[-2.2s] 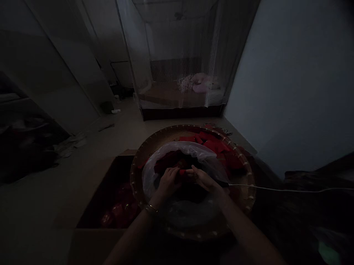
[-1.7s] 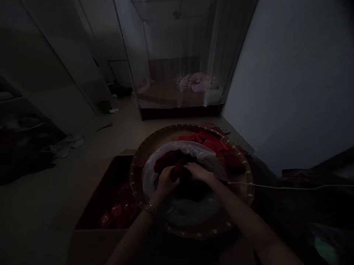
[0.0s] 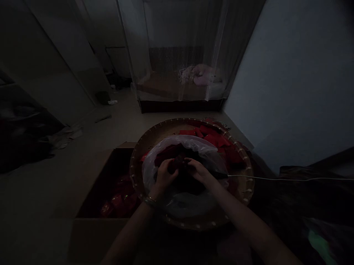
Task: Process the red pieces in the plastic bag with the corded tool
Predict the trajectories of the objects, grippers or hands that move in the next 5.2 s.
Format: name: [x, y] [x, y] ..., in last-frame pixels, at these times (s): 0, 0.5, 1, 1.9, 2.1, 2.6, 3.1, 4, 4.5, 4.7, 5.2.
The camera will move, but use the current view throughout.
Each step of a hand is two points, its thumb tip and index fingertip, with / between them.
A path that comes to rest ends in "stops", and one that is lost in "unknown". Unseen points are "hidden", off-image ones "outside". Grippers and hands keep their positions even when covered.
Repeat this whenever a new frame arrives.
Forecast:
left hand: [176, 169]/[174, 160] [177, 171]/[177, 162] [179, 173]/[179, 162] [180, 173]/[179, 163] [180, 174]/[180, 163] [181, 176]/[181, 164] [178, 172]/[176, 158] [179, 172]/[177, 168] [179, 173]/[181, 168] stops
right hand: [188, 164]/[185, 160] [197, 154]/[191, 156] [195, 149]/[186, 149] [187, 165]/[182, 158] [185, 167]/[180, 160] [186, 167]/[183, 167] [189, 167]/[183, 165] [185, 175]/[181, 172] [186, 169]/[185, 166] [183, 167]/[181, 163] [185, 169]/[180, 168]

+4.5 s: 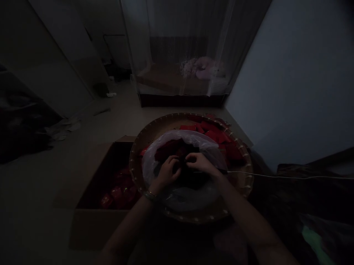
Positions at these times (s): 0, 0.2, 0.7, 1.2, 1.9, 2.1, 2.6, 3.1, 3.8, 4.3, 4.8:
small red packet: [178, 165] [178, 164] [179, 166] [179, 165] [183, 164] [183, 166] [185, 164] [185, 167] [191, 161] [186, 170] [185, 165]
left hand: [179, 168]/[181, 164] [181, 170]/[182, 165] [180, 170]/[182, 165] [183, 172]/[179, 153] [183, 169]/[180, 160] [184, 173]/[183, 164] [185, 176]/[183, 171] [185, 177]/[184, 171] [173, 159]/[178, 156] [185, 175]/[186, 173] [185, 173]/[184, 170]
right hand: [186, 164]/[185, 161] [183, 162]/[182, 158] [185, 164]/[180, 164] [183, 166]/[181, 165] [188, 156]/[187, 150] [181, 159]/[184, 160] [186, 152]/[187, 154] [181, 155]/[185, 159] [191, 154]/[196, 161] [182, 158]/[185, 164] [195, 151]/[192, 155]

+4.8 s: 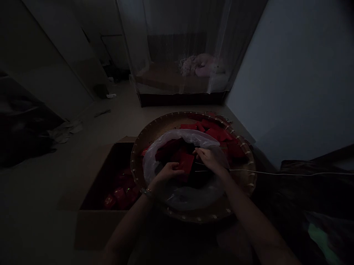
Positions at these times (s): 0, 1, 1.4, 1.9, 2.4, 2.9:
small red packet: [186, 165] [192, 169] [194, 169] [193, 171] [193, 171] [192, 168]
black corded heat sealing tool: [218, 167] [213, 161] [213, 159] [209, 160] [210, 160] [213, 157]
left hand: [186, 172]/[185, 170] [194, 175]/[192, 170] [194, 178]/[191, 173] stops
right hand: [196, 150]/[193, 155] [203, 163]/[200, 156] [205, 162]/[202, 154] [200, 162]/[198, 156] [200, 162]/[198, 157] [204, 158]/[202, 153]

